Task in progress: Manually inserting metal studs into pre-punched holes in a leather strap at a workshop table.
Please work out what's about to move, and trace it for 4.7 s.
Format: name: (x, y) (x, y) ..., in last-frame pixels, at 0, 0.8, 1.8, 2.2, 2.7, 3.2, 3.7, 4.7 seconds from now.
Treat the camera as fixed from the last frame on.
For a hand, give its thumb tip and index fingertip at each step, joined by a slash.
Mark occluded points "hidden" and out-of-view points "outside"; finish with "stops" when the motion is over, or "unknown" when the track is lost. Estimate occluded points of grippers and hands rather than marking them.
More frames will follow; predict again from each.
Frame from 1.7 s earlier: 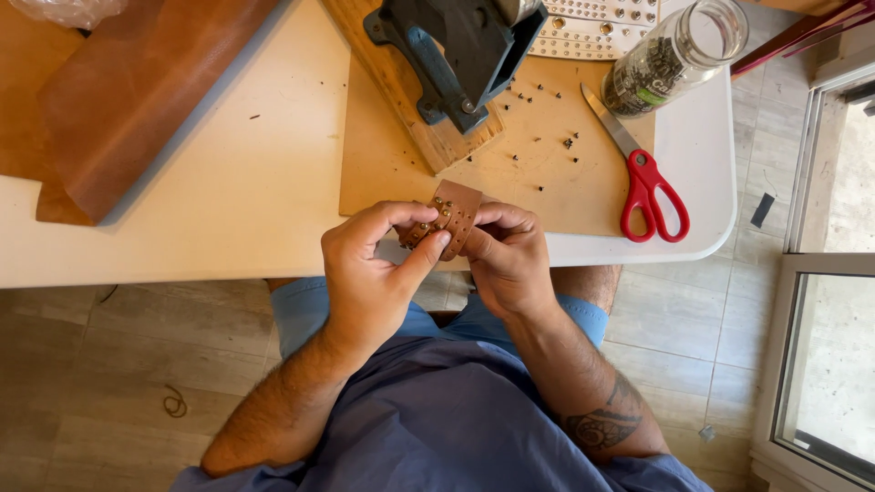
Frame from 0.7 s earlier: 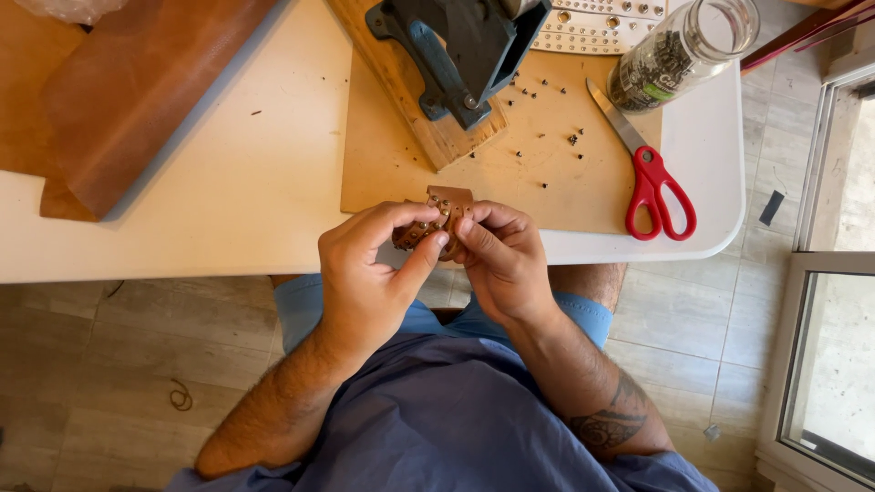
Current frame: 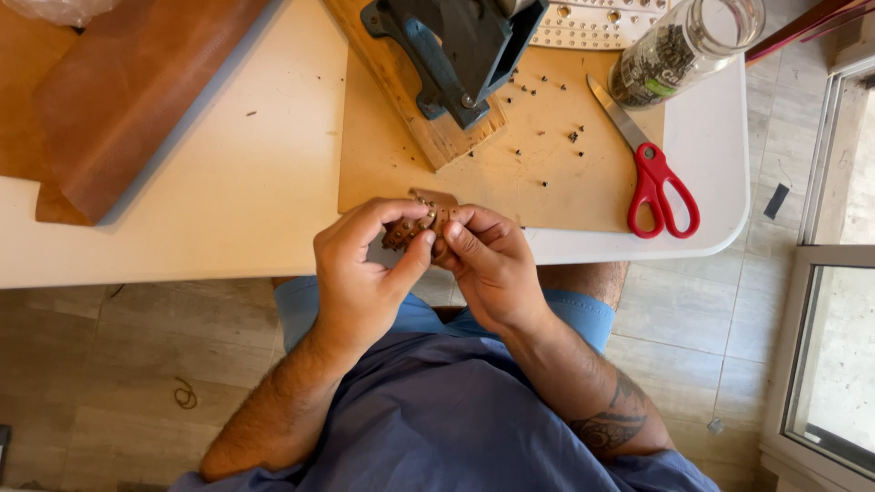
brown studded leather strap: (429, 219) (405, 205) (383, 208) (383, 204) (389, 202) (391, 201) (393, 198) (417, 193)
left hand: (428, 228)/(425, 205) (390, 217)/(374, 173) (388, 221)/(363, 187) (391, 218)/(363, 182) (397, 212)/(368, 180) (398, 213)/(369, 180) (401, 209)/(370, 175) (435, 204)/(410, 169)
right hand: (447, 226)/(445, 234) (563, 116)/(562, 110) (516, 61)/(530, 57) (517, 59)/(527, 54) (545, 72)/(532, 71) (555, 83)/(544, 80) (538, 123)/(540, 119) (440, 204)/(450, 197)

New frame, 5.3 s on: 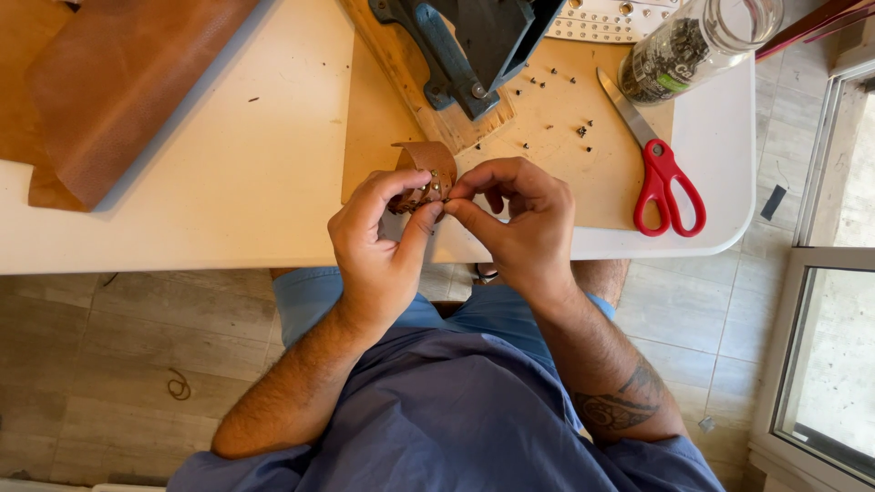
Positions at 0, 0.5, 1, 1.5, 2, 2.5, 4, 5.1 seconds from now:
brown studded leather strap: (427, 176) (424, 181) (398, 179) (392, 180) (391, 180) (406, 177) (453, 207) (453, 197)
left hand: (436, 197)/(427, 172) (429, 195)/(430, 178) (404, 194)/(389, 155) (399, 197)/(381, 139) (391, 197)/(393, 151) (406, 193)/(407, 168) (444, 227)/(449, 204) (438, 214)/(449, 213)
right hand: (448, 197)/(461, 185) (430, 214)/(445, 192) (509, 183)/(506, 177) (600, 138)/(602, 155) (611, 136)/(618, 163) (451, 234)/(451, 239) (439, 239)/(444, 230) (433, 225)/(446, 230)

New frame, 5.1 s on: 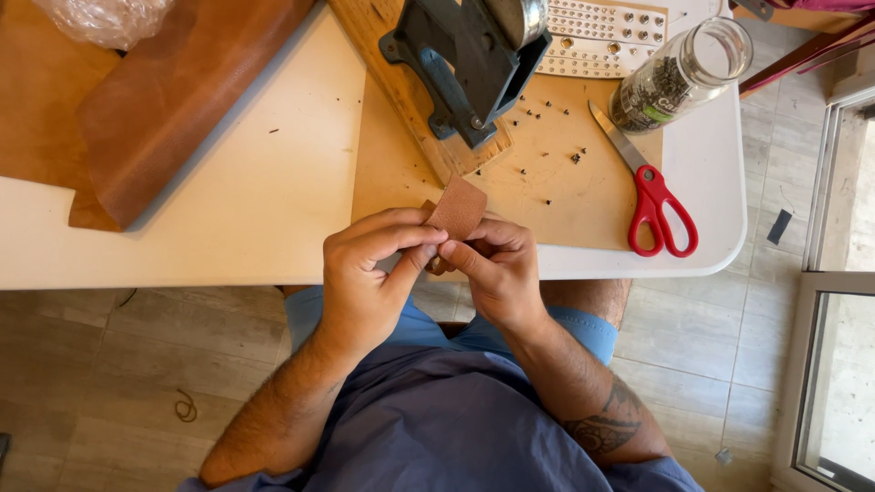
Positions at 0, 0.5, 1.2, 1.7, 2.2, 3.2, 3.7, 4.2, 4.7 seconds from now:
brown studded leather strap: (453, 219) (451, 217) (452, 222) (460, 214) (442, 219) (391, 214) (354, 197) (348, 190) (376, 207)
left hand: (438, 234)/(448, 232) (435, 237)/(445, 216) (437, 245)/(445, 220) (442, 241)/(450, 218) (428, 235)/(431, 201) (371, 222)/(356, 161) (334, 205)/(311, 154) (331, 210)/(313, 173) (372, 223)/(363, 185)
right hand: (434, 244)/(447, 249) (447, 236)/(453, 243) (436, 248)/(444, 245) (434, 242)/(437, 234) (429, 243)/(443, 248) (554, 234)/(556, 238) (587, 230)/(591, 228) (568, 204)/(571, 203) (558, 196)/(569, 214)

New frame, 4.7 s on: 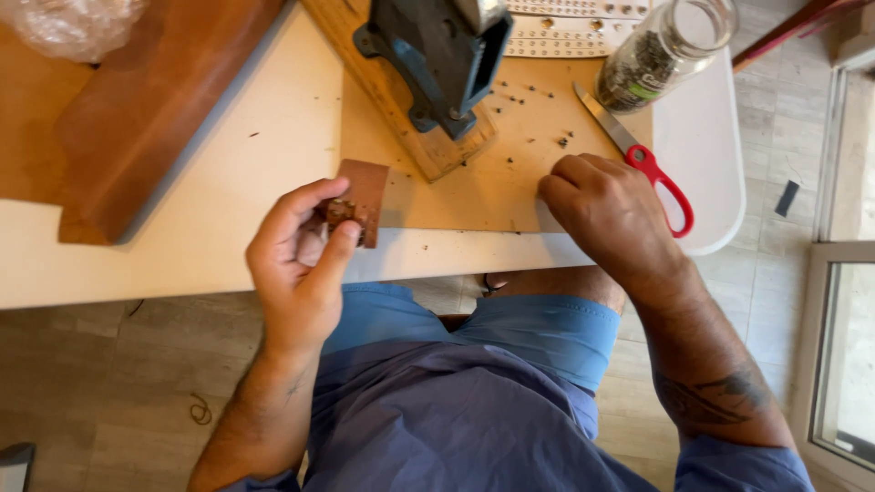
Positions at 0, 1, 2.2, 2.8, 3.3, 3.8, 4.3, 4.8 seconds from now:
brown studded leather strap: (355, 202) (425, 215) (439, 218) (445, 216) (444, 215) (417, 216) (408, 211) (444, 240)
left hand: (352, 219)/(340, 181) (424, 233)/(415, 214) (428, 238)/(427, 225) (434, 241)/(436, 225) (437, 249)/(415, 186) (413, 234)/(388, 179) (392, 224)/(365, 173) (424, 256)/(394, 196)
right hand: (545, 181)/(557, 198) (418, 235)/(428, 232) (432, 253)/(450, 242) (441, 247)/(452, 245) (464, 209)/(465, 213) (516, 150)/(512, 155) (515, 158)/(514, 153) (454, 271)/(461, 273)

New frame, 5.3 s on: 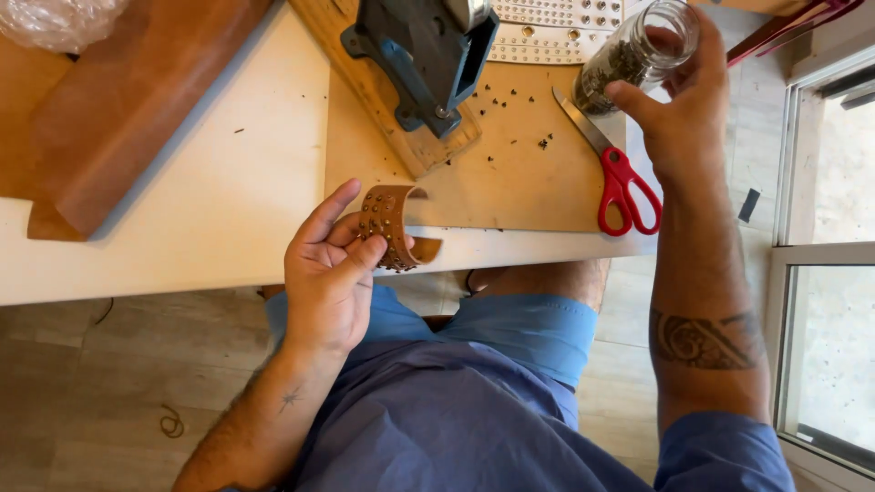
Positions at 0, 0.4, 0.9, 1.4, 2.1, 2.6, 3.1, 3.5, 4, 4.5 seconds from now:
brown studded leather strap: (387, 225) (358, 233) (354, 235) (353, 235) (357, 235) (370, 232) (366, 216) (371, 213) (394, 217) (398, 213)
glass jar of metal studs: (633, 57) (645, 53) (596, 76) (587, 81) (636, 53) (628, 62) (618, 64) stops
left hand: (380, 243)/(354, 184) (349, 250)/(326, 196) (348, 253)/(327, 204) (349, 255)/(325, 207) (351, 255)/(326, 208) (368, 255)/(341, 206) (373, 240)/(339, 195) (374, 233)/(347, 194) (402, 229)/(375, 193) (409, 228)/(398, 204)
right hand: (611, 90)/(682, 9) (616, 97)/(656, 34) (600, 103)/(583, 41) (601, 94)/(572, 52) (607, 92)/(651, 34) (602, 91)/(674, 16) (550, 131)/(554, 134) (545, 133)/(547, 137) (439, 221)/(442, 222) (412, 224)/(417, 218)

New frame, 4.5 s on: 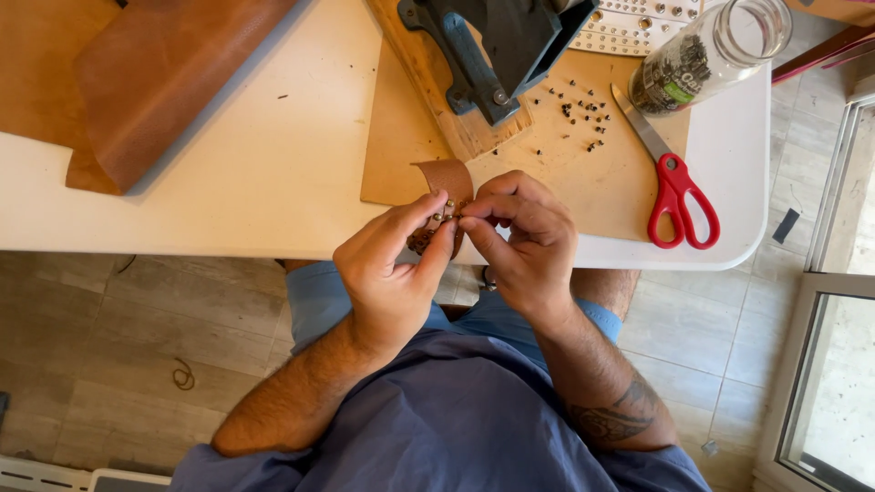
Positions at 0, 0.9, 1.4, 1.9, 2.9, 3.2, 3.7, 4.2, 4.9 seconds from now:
brown studded leather strap: (443, 201) (452, 196) (454, 203) (435, 207) (448, 199) (451, 191) (463, 179) (477, 179) (479, 188)
left hand: (452, 218)/(446, 191) (459, 220)/(462, 209) (459, 230)/(466, 216) (434, 217)/(422, 183) (446, 210)/(445, 185) (449, 212)/(451, 200) (452, 208)/(460, 210) (459, 214)/(470, 210) (453, 218)/(442, 197)
right hand: (456, 214)/(462, 207) (461, 218)/(475, 212) (462, 225)/(478, 227) (609, 117)/(614, 109) (469, 216)/(467, 216) (463, 209)/(463, 211) (460, 216)/(471, 213) (467, 218)/(480, 215) (467, 216)/(476, 217)

